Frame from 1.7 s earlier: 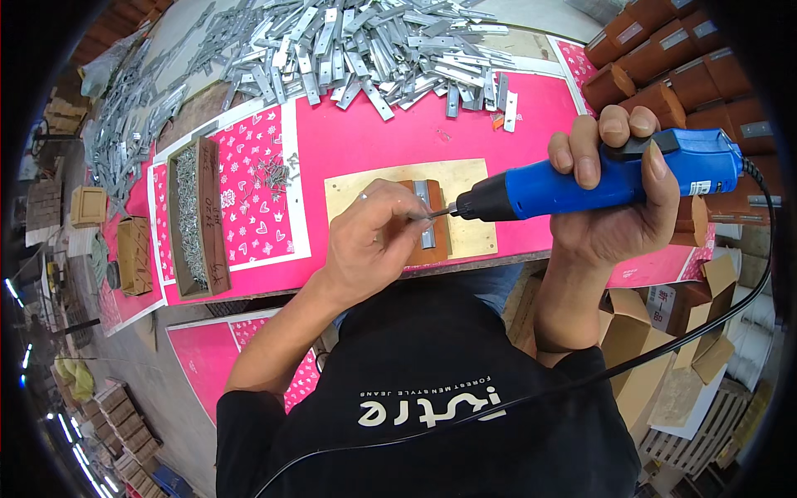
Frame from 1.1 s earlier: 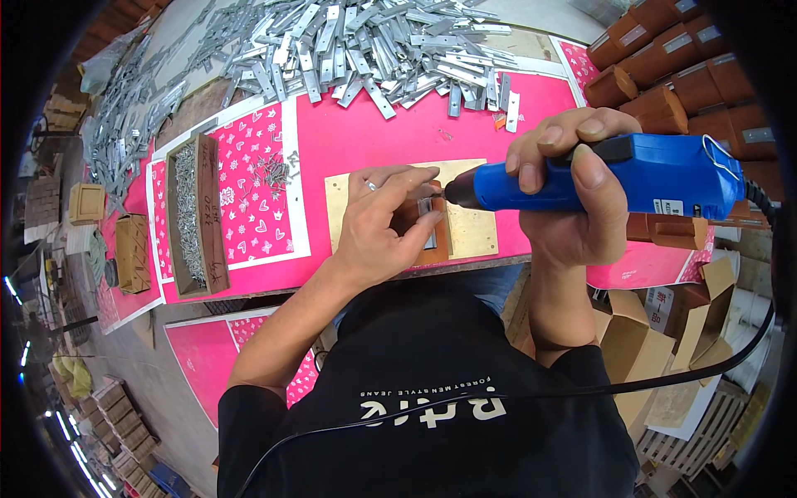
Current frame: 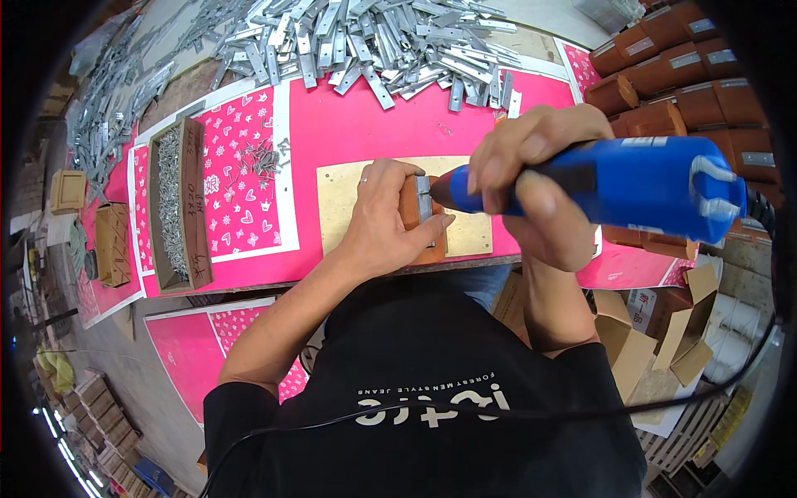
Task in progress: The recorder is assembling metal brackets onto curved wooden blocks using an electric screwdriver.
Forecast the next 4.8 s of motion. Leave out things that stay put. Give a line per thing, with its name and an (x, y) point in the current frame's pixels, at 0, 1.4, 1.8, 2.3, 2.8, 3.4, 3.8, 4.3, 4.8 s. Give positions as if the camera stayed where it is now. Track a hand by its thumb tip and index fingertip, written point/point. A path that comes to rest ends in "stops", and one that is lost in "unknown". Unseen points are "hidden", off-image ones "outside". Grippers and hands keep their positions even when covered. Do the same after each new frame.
blue electric screwdriver: (595, 187) (571, 190) (574, 178) (567, 180) (572, 182) (593, 151) (550, 128) (542, 107) (537, 264)
flat metal bracket: hidden hidden (394, 147) (405, 211) stops
small screw: hidden hidden hidden hidden hidden (400, 191) (389, 193) (402, 204) (415, 222)
left hand: (440, 217)/(425, 171) (374, 106)/(378, 97) (397, 138)/(393, 114) (398, 207)/(400, 168) (288, 140)/(285, 134) (384, 193)/(386, 186) (382, 199)/(383, 195) (390, 209)/(400, 213) (419, 254)/(417, 218)
right hand: (520, 184)/(537, 137) (504, 182)/(536, 159) (522, 161)/(537, 146) (523, 167)/(544, 146) (528, 165)/(544, 148) (651, 117)/(632, 64) (609, 73)/(579, 31) (598, 35)/(557, 4) (489, 266)/(525, 180)

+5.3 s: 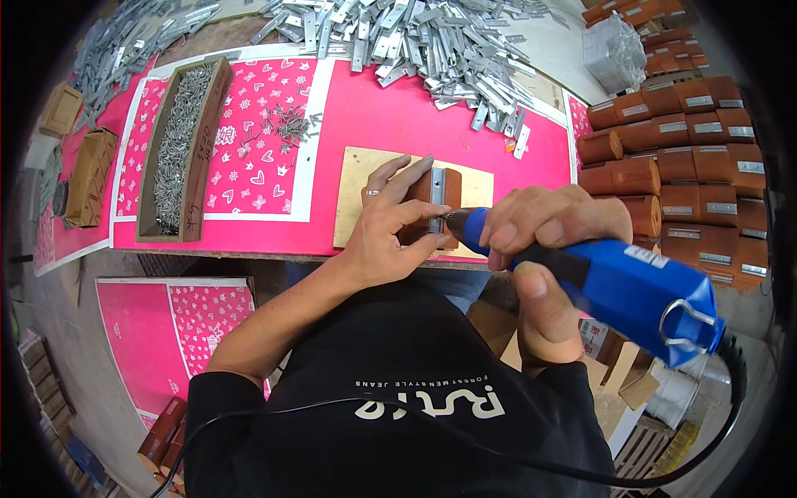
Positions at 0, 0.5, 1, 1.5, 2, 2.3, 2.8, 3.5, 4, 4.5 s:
blue electric screwdriver: (583, 268) (565, 237) (549, 204) (624, 231) (615, 224) (618, 190) (601, 166) (583, 114) (550, 113) (533, 126)
small screw: hidden hidden hidden hidden hidden (403, 182) (424, 192) (445, 166) hidden hidden
left hand: (437, 236)/(443, 211) (442, 248)/(443, 169) (441, 246)/(440, 167) (329, 147)/(332, 110) (315, 120)/(316, 112) (394, 180)/(400, 165) (415, 195)/(414, 190) (441, 207)/(434, 180) (440, 207)/(431, 180) (442, 210)/(428, 163)
right hand: (516, 290)/(558, 224) (453, 249)/(503, 196) (435, 209)/(475, 165) (643, 272)/(662, 209) (620, 230)/(628, 193) (658, 190)/(657, 148) (647, 156)/(642, 114) (496, 111)/(519, 66) (445, 132)/(473, 85) (430, 170)/(445, 121)

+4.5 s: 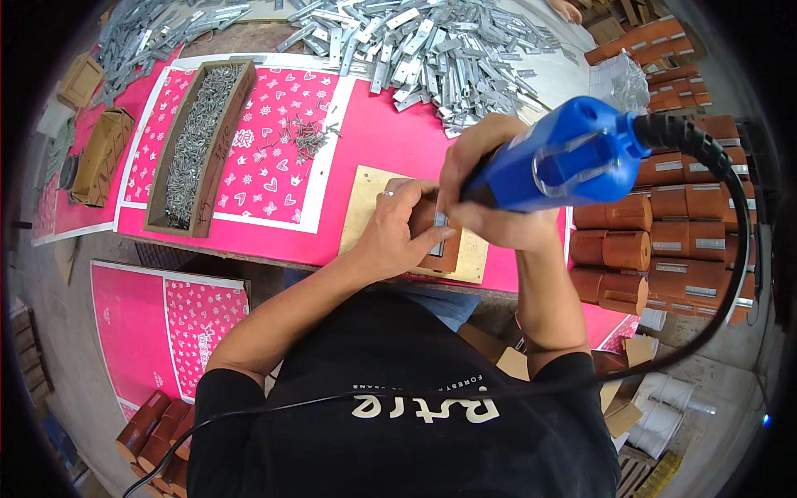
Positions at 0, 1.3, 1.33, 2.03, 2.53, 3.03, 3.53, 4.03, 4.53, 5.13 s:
blue electric screwdriver: (538, 168) (550, 188) (552, 186) (543, 196) (561, 214) (686, 298) (681, 409) (691, 336) (667, 295) (602, 273)
brown rounded wooden block: (435, 233) (211, 398) (208, 406) (178, 475) (171, 452) hidden hidden hidden hidden hidden
brown rounded wooden block: (598, 184) (598, 184) (598, 184) (598, 184) (598, 184) (598, 184) (598, 184) (598, 184) (598, 184) (599, 154)
left hand: (444, 234)/(435, 190) (201, 400)/(206, 410) (197, 405)/(204, 413) (185, 448)/(152, 465) (184, 445)/(159, 457) (369, 256)/(339, 218) (606, 314)/(590, 296) (597, 269)/(570, 269) (586, 177)/(600, 150) (603, 164)/(599, 135)
right hand: (444, 199)/(462, 157) (576, 178)/(569, 149) (577, 176)/(570, 148) (567, 188)/(558, 158) (578, 207)/(573, 177) (704, 336)/(723, 314) (668, 473)/(681, 461) (692, 399)/(697, 394) (661, 294)/(671, 289) (583, 250)/(598, 250)

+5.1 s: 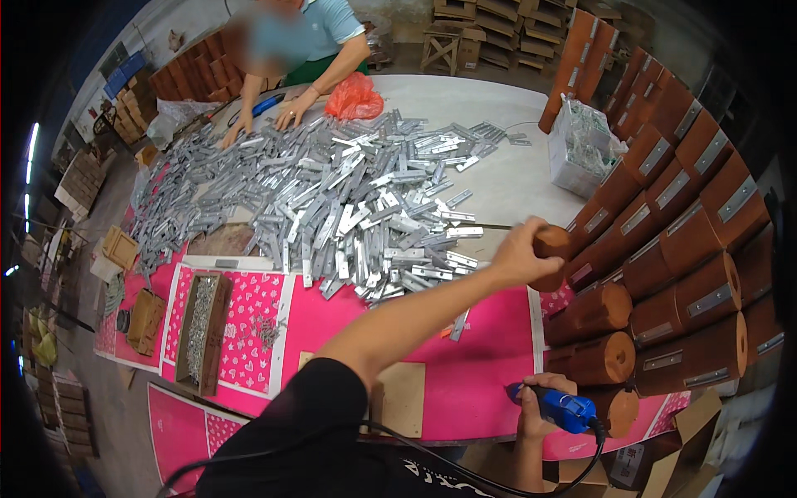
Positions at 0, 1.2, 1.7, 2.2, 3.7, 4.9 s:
blue electric screwdriver: (555, 406) (481, 392) (490, 380) (497, 379) (488, 391) (478, 393)
brown rounded wooden block: (549, 258) (352, 382) (358, 384) stops
flat metal bracket: hidden hidden hidden hidden (368, 336) (360, 380)
left hand: (556, 268)/(547, 233) (352, 412)/(355, 343) (323, 276)/(307, 269) (286, 281)/(287, 281) (378, 326)/(376, 320) (283, 301)/(278, 295)
right hand: (525, 388)/(549, 380) (458, 379)/(481, 367) (469, 364)/(490, 351) (470, 363)/(490, 353) (467, 370)/(482, 364) (463, 374)/(479, 366)

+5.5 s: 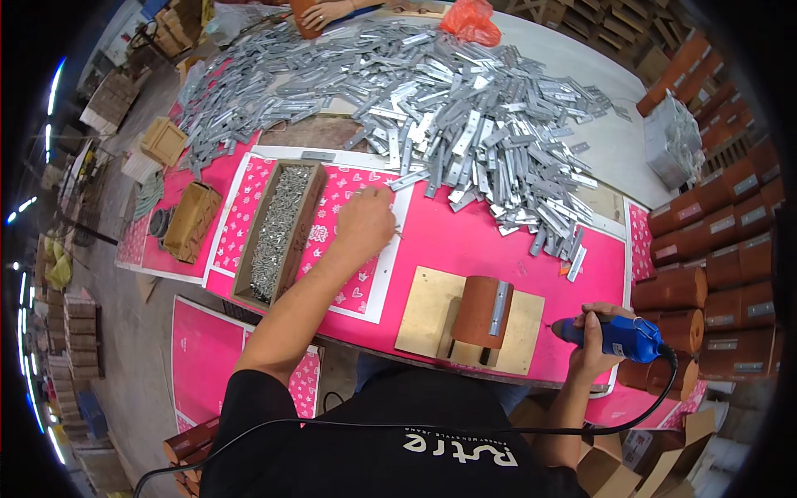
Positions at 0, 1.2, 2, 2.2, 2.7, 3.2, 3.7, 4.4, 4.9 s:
blue electric screwdriver: (606, 335) (629, 304) (635, 299) (634, 303) (626, 300) (615, 299) (611, 286) (623, 340) (627, 342)
small screw: hidden (500, 297) (499, 297) (504, 291) (500, 289) (519, 280) hidden hidden hidden
left hand: (382, 208)/(380, 202) (483, 299)/(487, 295) (491, 298)/(496, 291) (495, 303)/(500, 287) (497, 303)/(501, 284) (499, 305)/(503, 283) (496, 303)/(500, 280) (411, 263)/(413, 259) (449, 296)/(458, 286)
right hand: (592, 309)/(607, 305) (665, 301)/(664, 269) (649, 290)/(648, 257) (627, 291)/(634, 261) (618, 287)/(626, 258) (600, 288)/(610, 257) (577, 289)/(596, 255) (623, 355)/(644, 318) (642, 360)/(661, 322)

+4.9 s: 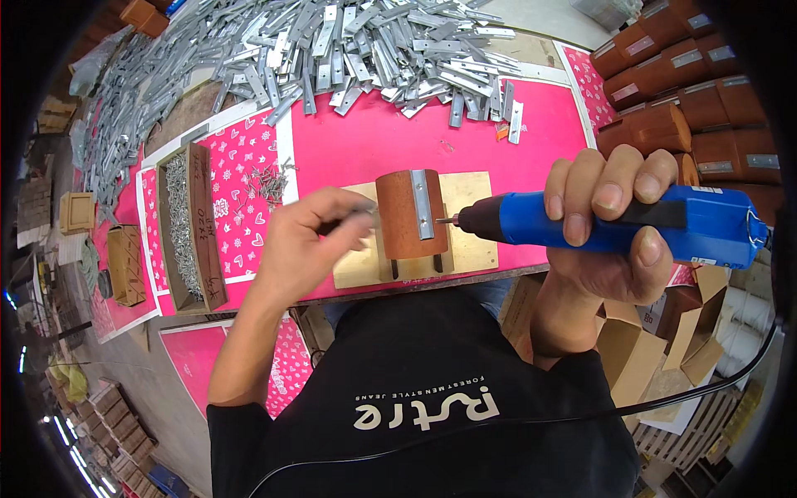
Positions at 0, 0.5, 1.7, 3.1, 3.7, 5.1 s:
blue electric screwdriver: (608, 223) (608, 227) (589, 220) (583, 225) (553, 215) (564, 217)
small screw: (371, 212) (421, 227) (430, 220) hidden hidden hidden
left hand: (359, 217)/(367, 201) (416, 229)/(411, 227) (436, 240)/(425, 221) (411, 262)/(414, 179) (275, 147)/(267, 138) (292, 99)/(287, 102)
right hand: (639, 249)/(657, 183) (653, 255)/(668, 182) (551, 238)/(567, 172) (556, 240)/(570, 196) (502, 225)/(522, 187) (521, 208)/(539, 182)

